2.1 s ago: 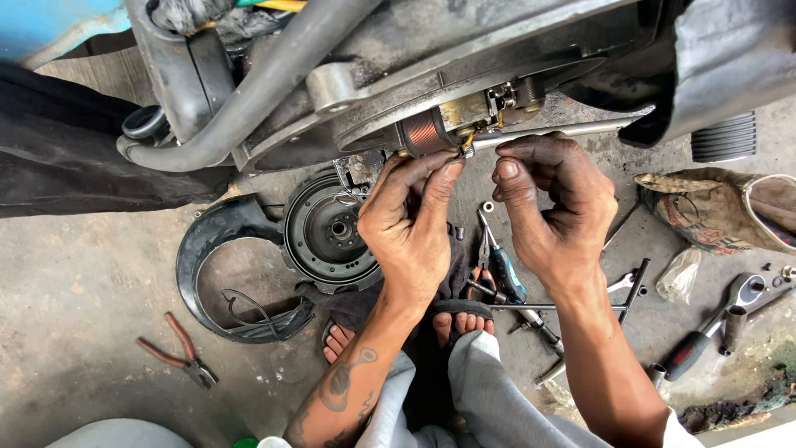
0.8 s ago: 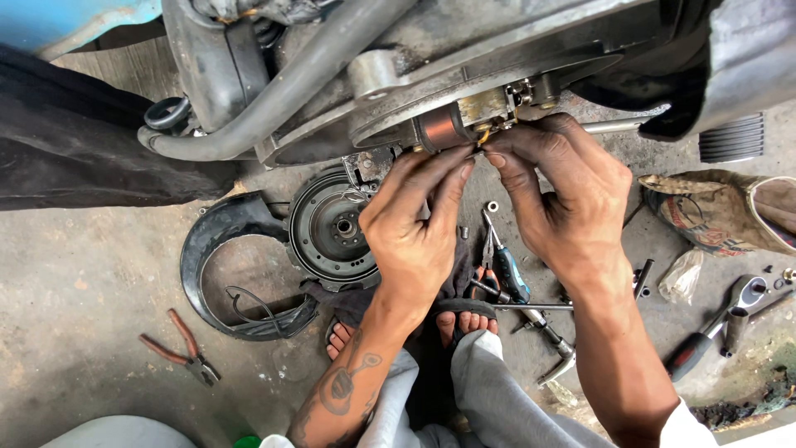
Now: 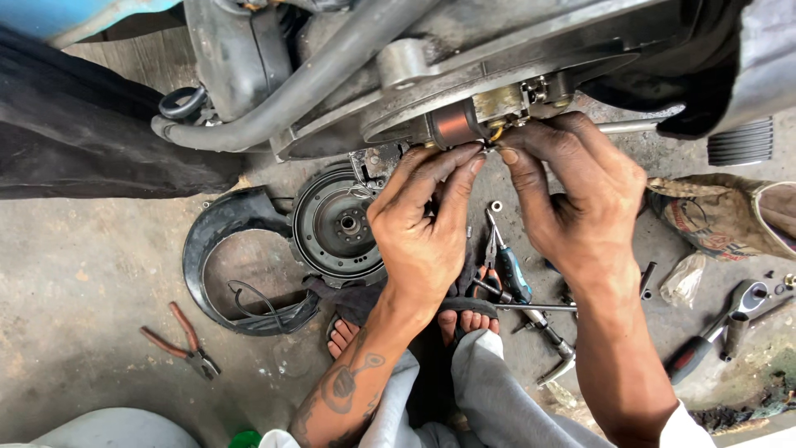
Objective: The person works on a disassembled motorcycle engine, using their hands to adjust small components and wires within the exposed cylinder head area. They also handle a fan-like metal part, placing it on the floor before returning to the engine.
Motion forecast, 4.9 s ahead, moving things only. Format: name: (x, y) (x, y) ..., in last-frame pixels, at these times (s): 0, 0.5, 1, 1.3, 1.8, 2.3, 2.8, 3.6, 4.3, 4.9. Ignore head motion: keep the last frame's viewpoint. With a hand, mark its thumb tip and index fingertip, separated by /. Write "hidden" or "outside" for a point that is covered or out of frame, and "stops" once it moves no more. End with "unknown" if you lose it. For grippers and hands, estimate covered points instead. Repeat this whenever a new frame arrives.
small piece of gray sandpaper: (490, 148) (506, 152) (496, 180) (490, 152) (493, 149) (495, 154) (494, 156) (559, 170) (501, 194) (517, 189)
left hand: (475, 162)/(473, 150) (490, 177)/(486, 157) (493, 199)/(483, 165) (471, 166)/(468, 158) (473, 159)/(468, 149) (471, 162)/(472, 151) (470, 163)/(476, 157) (482, 154)/(505, 147) (487, 202)/(500, 193) (497, 194)/(509, 193)
right hand: (513, 143)/(511, 137) (525, 152)/(525, 152) (512, 190)/(510, 175) (509, 148)/(512, 135) (520, 142)/(509, 135) (522, 142)/(512, 138) (516, 148)/(510, 137) (570, 175)/(575, 168) (521, 197)/(513, 189) (516, 201)/(511, 179)

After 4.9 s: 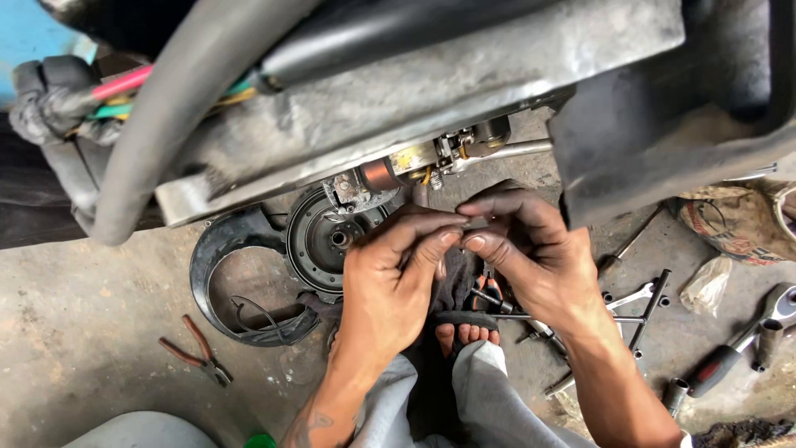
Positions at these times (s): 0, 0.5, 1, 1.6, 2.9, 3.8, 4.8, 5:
small piece of gray sandpaper: (473, 224) (499, 206) (472, 207) (454, 220) (451, 177) (447, 173) (446, 186) (448, 182)
left hand: (449, 232)/(462, 230) (429, 189)/(455, 223) (445, 228)/(452, 209) (443, 221)/(438, 212) (426, 200)/(419, 188) (429, 199)/(419, 188) (436, 204)/(425, 191) (429, 193)/(424, 182)
right hand: (474, 235)/(469, 211) (494, 216)/(499, 209) (483, 210)/(489, 202) (454, 235)/(465, 213) (462, 179)/(479, 174) (460, 181)/(474, 176) (460, 195)/(457, 178) (467, 177)/(466, 164)

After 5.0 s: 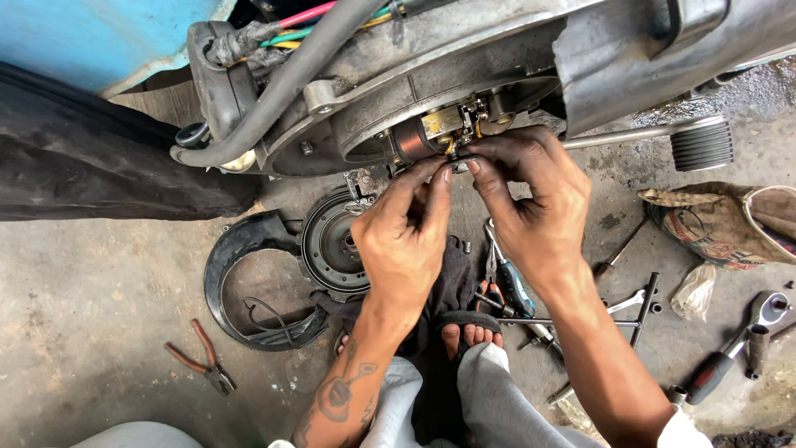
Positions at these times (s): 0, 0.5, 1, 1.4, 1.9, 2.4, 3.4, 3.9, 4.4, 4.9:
small piece of gray sandpaper: (459, 164) (458, 162) (460, 164) (457, 164) (461, 163) (463, 163) (496, 184) (484, 176) (452, 222) (454, 169)
left hand: (442, 174)/(439, 165) (441, 169)/(441, 163) (441, 171)/(442, 165) (442, 167)/(445, 164) (444, 166)/(447, 163) (446, 169)/(448, 163) (430, 171)/(456, 167) (443, 184)/(472, 209) (448, 228)/(458, 216) (444, 185)/(436, 176)
right hand: (475, 158)/(473, 148) (474, 153)/(470, 153) (476, 156)/(472, 156) (472, 155)/(468, 155) (474, 155)/(470, 155) (476, 153)/(471, 153) (504, 183)/(498, 186) (501, 182)/(493, 172) (468, 222)/(459, 212) (470, 169)/(475, 160)

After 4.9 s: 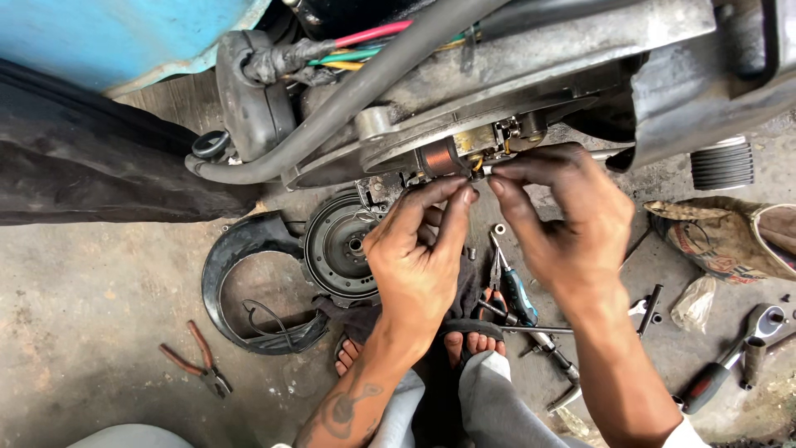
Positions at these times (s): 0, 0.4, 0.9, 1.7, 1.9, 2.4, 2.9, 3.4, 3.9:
small piece of gray sandpaper: (480, 178) (481, 160) (484, 157) (484, 157) (483, 157) (482, 157) (477, 160) (424, 199) (422, 192)
left hand: (468, 195)/(461, 185) (464, 180)/(452, 170) (466, 174)/(459, 164) (463, 174)/(459, 163) (461, 177)/(456, 164) (462, 178)/(459, 163) (457, 183)/(453, 168) (431, 215)/(429, 209) (419, 209)/(419, 207)
right hand: (496, 179)/(503, 170) (499, 161)/(499, 153) (503, 159)/(502, 154) (502, 160)/(501, 154) (496, 162)/(498, 151) (501, 160)/(501, 150) (496, 162)/(496, 151) (506, 174)/(477, 183) (457, 198)/(454, 222)

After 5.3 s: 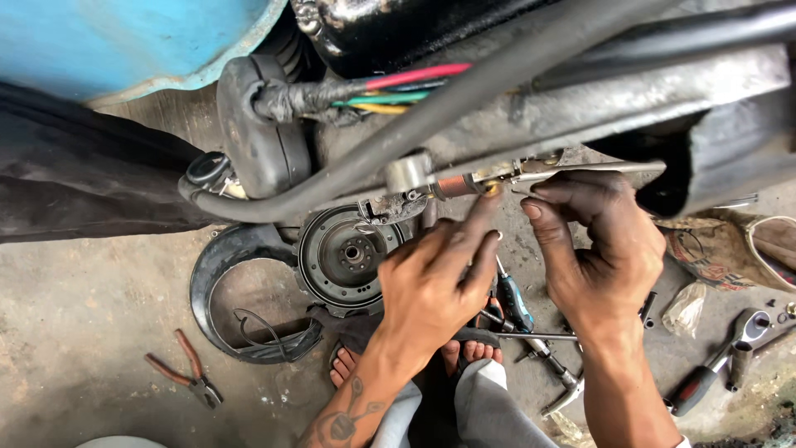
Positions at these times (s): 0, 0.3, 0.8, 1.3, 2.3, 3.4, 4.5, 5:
small piece of gray sandpaper: (524, 194) (519, 193) (511, 191) (504, 190) (502, 196) (497, 196) (494, 198) (523, 218)
left hand: (493, 228)/(493, 195) (460, 226)/(449, 218) (475, 224)/(480, 228) (479, 204)/(475, 197) (477, 209)/(474, 204) (473, 201)/(466, 207) (475, 201)/(467, 207) (476, 214)/(491, 206)
right hand: (535, 200)/(545, 194) (532, 197)/(550, 188) (530, 194)/(536, 194) (515, 195)/(529, 183) (520, 200)/(517, 194) (514, 194)/(516, 186) (512, 202)/(514, 191) (544, 221)/(547, 218)

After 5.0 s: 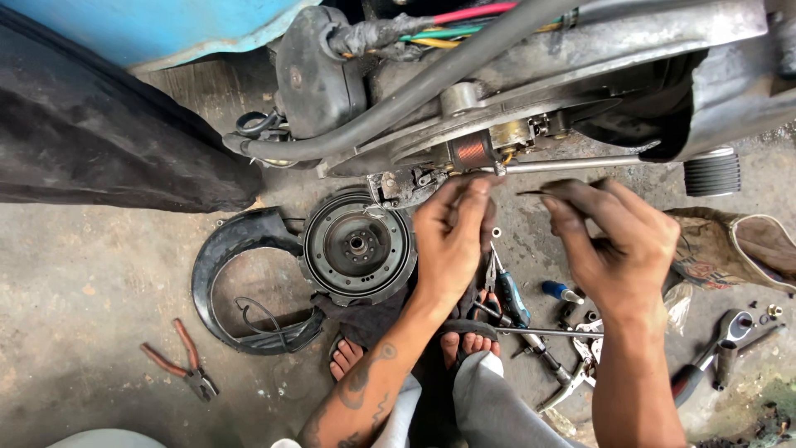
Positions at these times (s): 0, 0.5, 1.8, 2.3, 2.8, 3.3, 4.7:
small piece of gray sandpaper: (531, 193) (549, 201) (516, 164) (509, 166) (507, 163) (502, 164) (522, 168)
left hand: (485, 193)/(498, 187) (480, 172)/(518, 165) (493, 216)/(481, 176) (489, 184)/(484, 175) (486, 179)/(480, 175) (476, 177)/(474, 175) (480, 204)/(490, 195)
right hand: (551, 195)/(553, 192) (565, 202)/(567, 204) (518, 173)/(514, 166) (518, 169)/(514, 166) (516, 168)/(516, 159) (514, 171)/(517, 161) (525, 169)/(526, 164)

